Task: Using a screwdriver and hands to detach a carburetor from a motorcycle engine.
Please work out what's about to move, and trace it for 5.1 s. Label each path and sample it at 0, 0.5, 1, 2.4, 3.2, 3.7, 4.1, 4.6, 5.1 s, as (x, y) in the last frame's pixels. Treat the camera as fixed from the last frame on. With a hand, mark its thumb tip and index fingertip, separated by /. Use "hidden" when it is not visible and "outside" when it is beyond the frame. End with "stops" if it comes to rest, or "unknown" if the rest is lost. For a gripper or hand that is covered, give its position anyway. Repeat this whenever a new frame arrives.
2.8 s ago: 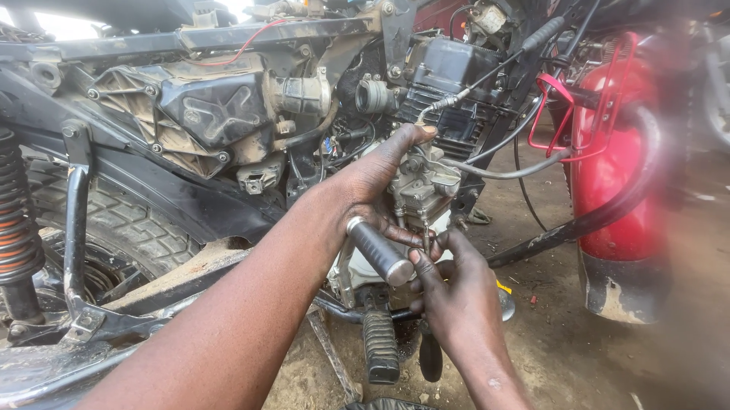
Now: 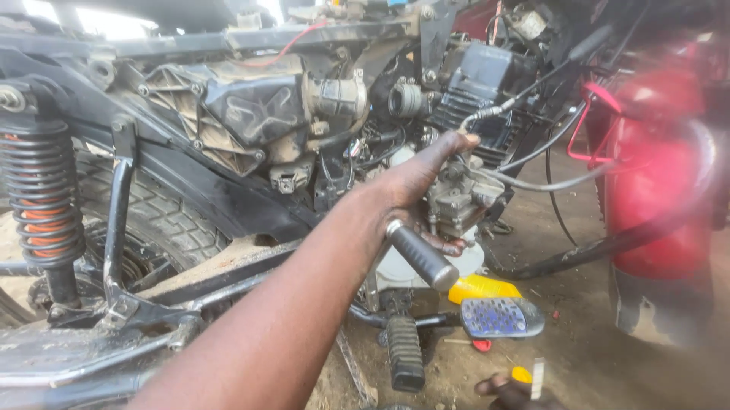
metal carburetor: (459, 191) (460, 189) (474, 189) (464, 192) stops
black-handled screwdriver: hidden (511, 340) (537, 204) (455, 323) (447, 309) (451, 306) (452, 307) (451, 300) (443, 314)
left hand: (480, 137)/(476, 185) (479, 131)/(483, 185) (459, 111)/(481, 190) (477, 150)/(467, 176) stops

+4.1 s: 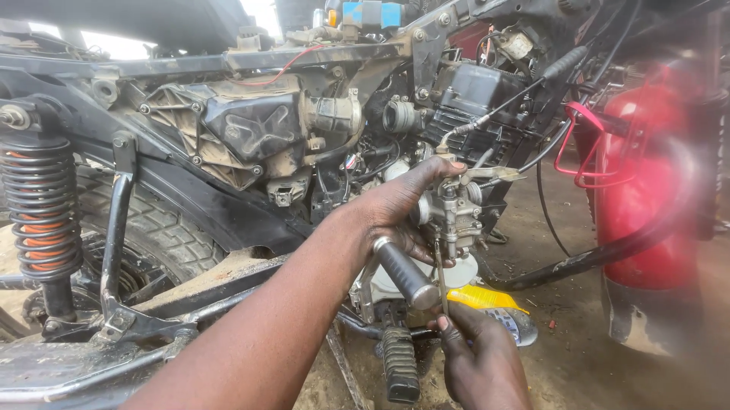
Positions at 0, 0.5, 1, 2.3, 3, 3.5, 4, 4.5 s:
right hand: (441, 318)/(428, 306) (431, 320)/(438, 318) (429, 311)/(417, 312) (435, 282)/(420, 286) (433, 275)/(430, 278) (433, 279)/(435, 280) stops

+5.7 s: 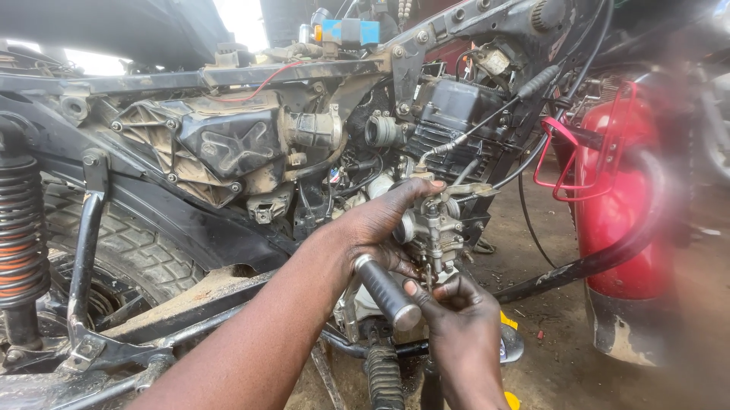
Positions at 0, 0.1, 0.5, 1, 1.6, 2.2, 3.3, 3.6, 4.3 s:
metal carburetor: (435, 223) (436, 223) (439, 225) (438, 225) (439, 229) (445, 233) (450, 239) stops
black-handled screwdriver: (431, 347) (424, 351) (429, 363) (442, 361) (441, 363) (447, 368) (450, 370) (449, 372) (452, 376)
carburetor float bowl: (441, 254) (443, 254) (446, 254) (445, 253) (445, 257) (453, 262) (457, 274) stops
left hand: (443, 187)/(442, 207) (442, 184)/(442, 206) (450, 186)/(440, 206) (451, 185)/(456, 211) (454, 189)/(458, 224) (454, 188)/(467, 216) (461, 200)/(472, 229) (456, 195)/(471, 225) (463, 199)/(469, 232)
right hand: (409, 286)/(436, 299) (414, 282)/(431, 296) (429, 271)/(449, 279) (421, 262)/(442, 246) (424, 268)/(448, 255) (429, 274)/(454, 269) (423, 278)/(439, 265) stops

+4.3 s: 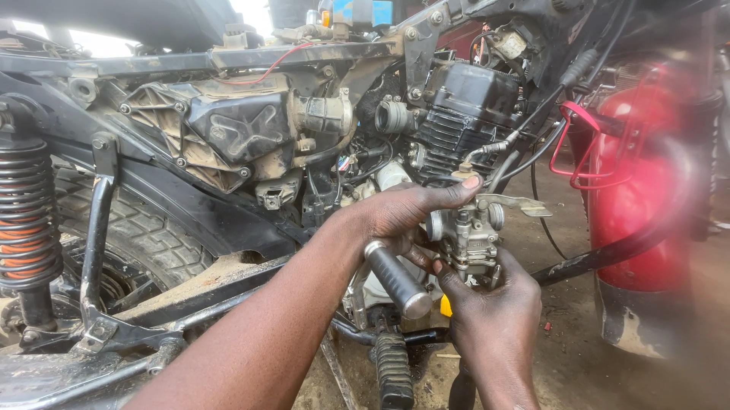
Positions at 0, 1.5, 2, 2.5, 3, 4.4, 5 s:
metal carburetor: (468, 229) (465, 231) (461, 227) (457, 229) (457, 228) (443, 213) (447, 214)
black-handled screwdriver: (465, 364) (440, 368) (433, 365) (434, 369) (436, 374) (478, 366) (473, 348)
carburetor float bowl: (474, 262) (467, 258) (465, 251) (461, 253) (462, 254) (448, 246) (450, 251)
left hand: (481, 184)/(485, 219) (490, 195)/(482, 230) (485, 193)/(435, 211) (483, 199)/(445, 201) (485, 203)/(453, 200) (435, 171)/(432, 179) (437, 169)/(433, 183)
right hand: (440, 263)/(453, 255) (437, 267)/(449, 271) (435, 268)/(466, 273) (431, 266)/(449, 275) (430, 273)/(437, 282) (495, 318)/(470, 334) (471, 293)/(464, 293)

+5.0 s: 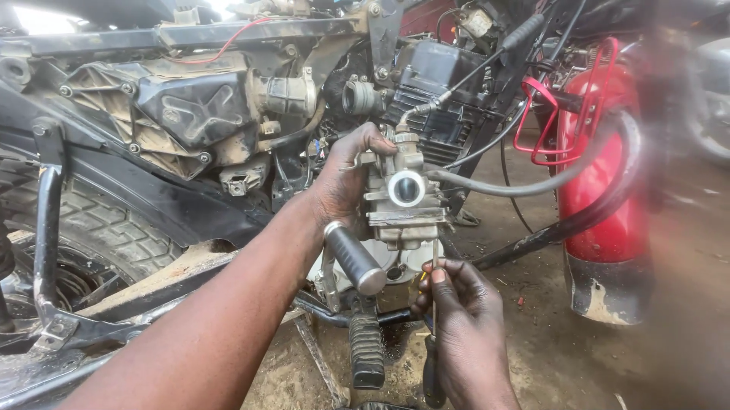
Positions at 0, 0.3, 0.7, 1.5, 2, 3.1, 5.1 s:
metal carburetor: (404, 194) (410, 194) (413, 200) (418, 210) stops
black-handled screwdriver: (435, 325) (436, 327) (439, 330) (432, 330) (416, 309) (412, 302) (443, 377)
carburetor float bowl: (407, 230) (413, 232) (417, 238) stops
left hand: (392, 149)/(389, 163) (395, 150)/(410, 158) (400, 157)/(432, 171) (408, 166)/(425, 176) (413, 168)/(419, 185) stops
right hand: (432, 271)/(426, 271) (433, 266)/(429, 266) (434, 269)/(431, 266) (418, 264)/(432, 261) (418, 267)/(415, 260) (419, 267)/(417, 247) (425, 288)/(416, 305)

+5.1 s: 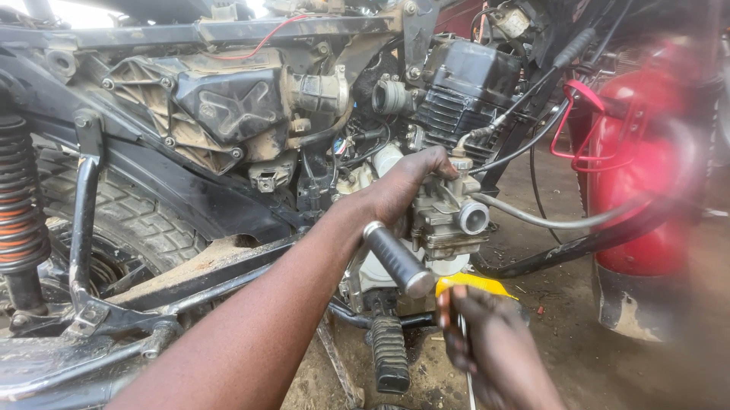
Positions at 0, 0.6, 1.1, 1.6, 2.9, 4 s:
metal carburetor: (453, 211) (449, 218) (448, 219) (451, 218) (454, 216) (461, 234)
carburetor float bowl: (452, 244) (446, 249) (446, 249) (449, 247) (441, 299) (443, 345)
left hand: (448, 165)/(454, 183) (449, 182)/(454, 188) (455, 183)/(462, 188) (454, 169)/(464, 193) (450, 176)/(457, 190) (470, 197)/(466, 212)

